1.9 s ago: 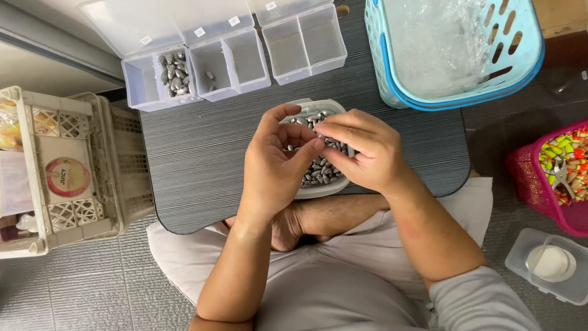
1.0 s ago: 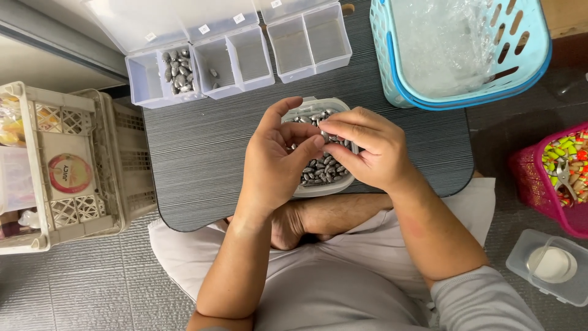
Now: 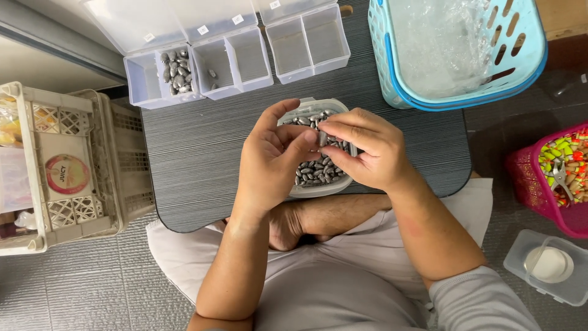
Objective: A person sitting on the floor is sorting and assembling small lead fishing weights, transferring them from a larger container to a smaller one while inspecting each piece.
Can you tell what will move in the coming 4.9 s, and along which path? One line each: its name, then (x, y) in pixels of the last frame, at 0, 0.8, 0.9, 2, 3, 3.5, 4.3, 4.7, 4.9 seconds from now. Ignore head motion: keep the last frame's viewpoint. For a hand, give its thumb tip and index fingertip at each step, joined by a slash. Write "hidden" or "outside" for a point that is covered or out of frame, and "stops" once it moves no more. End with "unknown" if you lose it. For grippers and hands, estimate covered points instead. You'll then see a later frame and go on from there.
dull gray oval lead weight: (212, 74) (212, 74) (212, 74) (212, 74) hidden hidden (327, 129) (328, 133) (245, 79)
left hand: (310, 134)/(297, 104) (313, 141)/(306, 107) (318, 143)/(300, 104) (260, 127)/(249, 107) (195, 65)/(189, 65) (209, 52)/(208, 49) (310, 128)/(323, 130) (321, 138)/(317, 132) (240, 86)/(237, 87)
right hand: (321, 145)/(319, 126) (320, 146)/(318, 127) (321, 146)/(319, 127) (323, 143)/(329, 131) (321, 140)/(339, 113) (323, 143)/(330, 131) stops

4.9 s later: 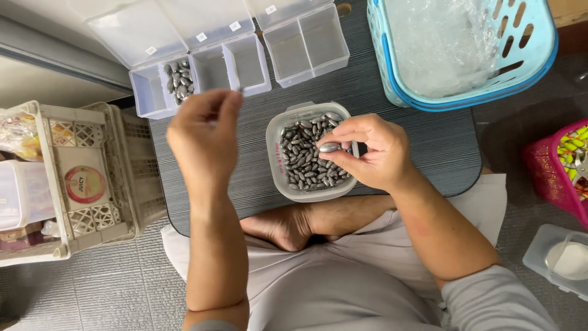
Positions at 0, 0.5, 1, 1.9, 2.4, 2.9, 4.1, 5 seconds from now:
silver oval lead weight: (330, 147) (328, 156) (320, 158) hidden hidden hidden hidden hidden
dull gray oval lead weight: (240, 91) (214, 70) stops
left hand: (237, 97)/(234, 98) (308, 151)/(302, 141) (325, 158)/(318, 153) (153, 107)/(148, 99) (307, 154)/(308, 158) (333, 159)/(318, 159) (319, 160)/(316, 123) (318, 149)/(317, 130)
right hand: (321, 154)/(334, 135) (319, 157)/(326, 152) (326, 153)/(324, 138) (321, 150)/(315, 147) (342, 140)/(348, 127) (332, 141)/(338, 128) (321, 150)/(314, 147) (319, 156)/(328, 129)

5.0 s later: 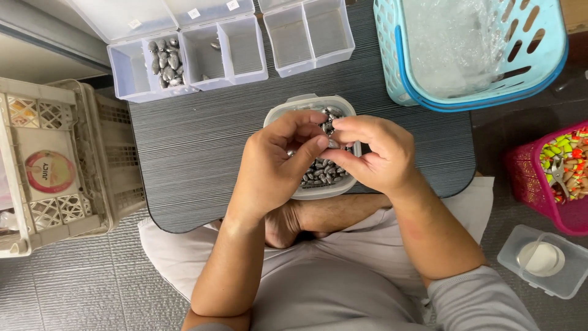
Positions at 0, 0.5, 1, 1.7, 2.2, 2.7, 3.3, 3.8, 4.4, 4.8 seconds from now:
left hand: (321, 141)/(321, 121) (323, 138)/(319, 111) (332, 150)/(319, 107) (316, 133)/(321, 106) (322, 140)/(323, 103) (157, 71)/(119, 52) (303, 126)/(306, 128) (297, 132)/(300, 125) (327, 134)/(326, 122) (307, 138)/(313, 101)
right hand: (323, 148)/(334, 121) (324, 149)/(329, 130) (321, 143)/(326, 130) (320, 149)/(326, 134) (319, 145)/(327, 130) (322, 140)/(325, 122) (347, 122)/(337, 106) (341, 127)/(331, 112) (331, 136)/(330, 114) (321, 143)/(322, 128)

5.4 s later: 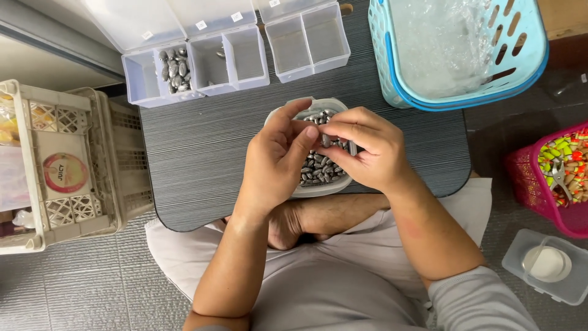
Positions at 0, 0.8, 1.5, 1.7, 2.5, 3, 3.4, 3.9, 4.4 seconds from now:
left hand: (309, 130)/(307, 102) (315, 141)/(310, 104) (164, 68)/(140, 49) (160, 58)/(137, 38) (311, 146)/(310, 149) (308, 145)/(312, 153) (313, 131)/(320, 126) (316, 134)/(331, 129) (322, 133)/(329, 128)
right hand: (318, 145)/(322, 131) (317, 146)/(320, 130) (321, 141)/(321, 126) (322, 140)/(320, 127) (332, 127)/(325, 113) (328, 126)/(322, 116) (322, 138)/(323, 114) (320, 141)/(321, 122) (319, 144)/(324, 116)

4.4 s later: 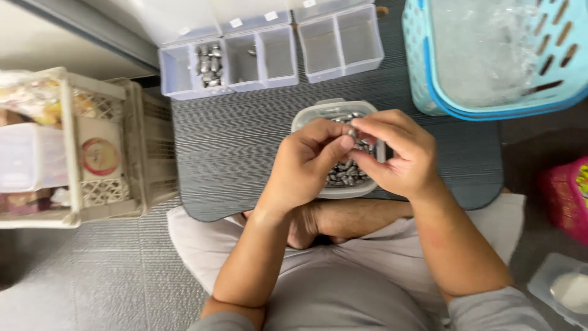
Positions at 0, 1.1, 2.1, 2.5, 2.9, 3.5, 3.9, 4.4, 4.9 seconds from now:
silver oval lead weight: hidden hidden hidden (346, 137) (353, 144) (351, 138) (355, 142) stops
left hand: (350, 138)/(357, 134) (329, 156)/(337, 147) (339, 133)/(336, 130) (342, 145)/(344, 131) (341, 147)/(344, 116) (340, 141)/(343, 122) (345, 138)/(351, 115) (341, 138)/(349, 111) (346, 140)/(350, 104)
right hand: (346, 149)/(353, 121) (362, 137)/(359, 120) (368, 129)/(365, 116) (354, 139)/(352, 139) (347, 148)/(349, 128) (353, 143)/(353, 129) (348, 149)/(351, 129) stops

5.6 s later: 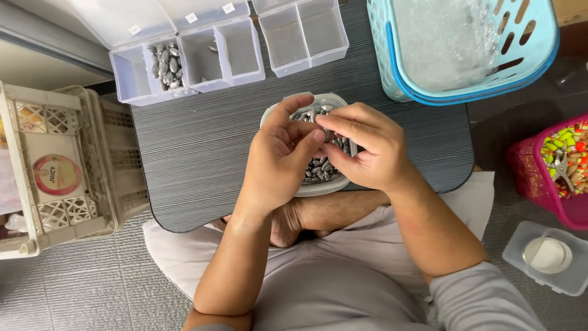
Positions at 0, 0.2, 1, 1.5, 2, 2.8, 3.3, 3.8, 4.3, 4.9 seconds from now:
silver oval lead weight: (327, 135) (307, 126) hidden hidden hidden hidden hidden hidden hidden hidden
left hand: (317, 135)/(311, 99) (305, 129)/(289, 97) (198, 92)/(193, 80) (293, 126)/(297, 133) (314, 129)/(308, 127) (311, 124)/(329, 136) (318, 131)/(332, 132) (318, 126)/(333, 130) (312, 122)/(330, 126) (140, 79)/(141, 82)
right hand: (319, 140)/(318, 118) (313, 146)/(316, 113) (323, 135)/(319, 118) (341, 122)/(322, 114) (337, 124)/(328, 111) (321, 141)/(324, 120) (321, 141)/(322, 120) (320, 140)/(322, 120) (320, 141)/(323, 120) (319, 138)/(317, 120)

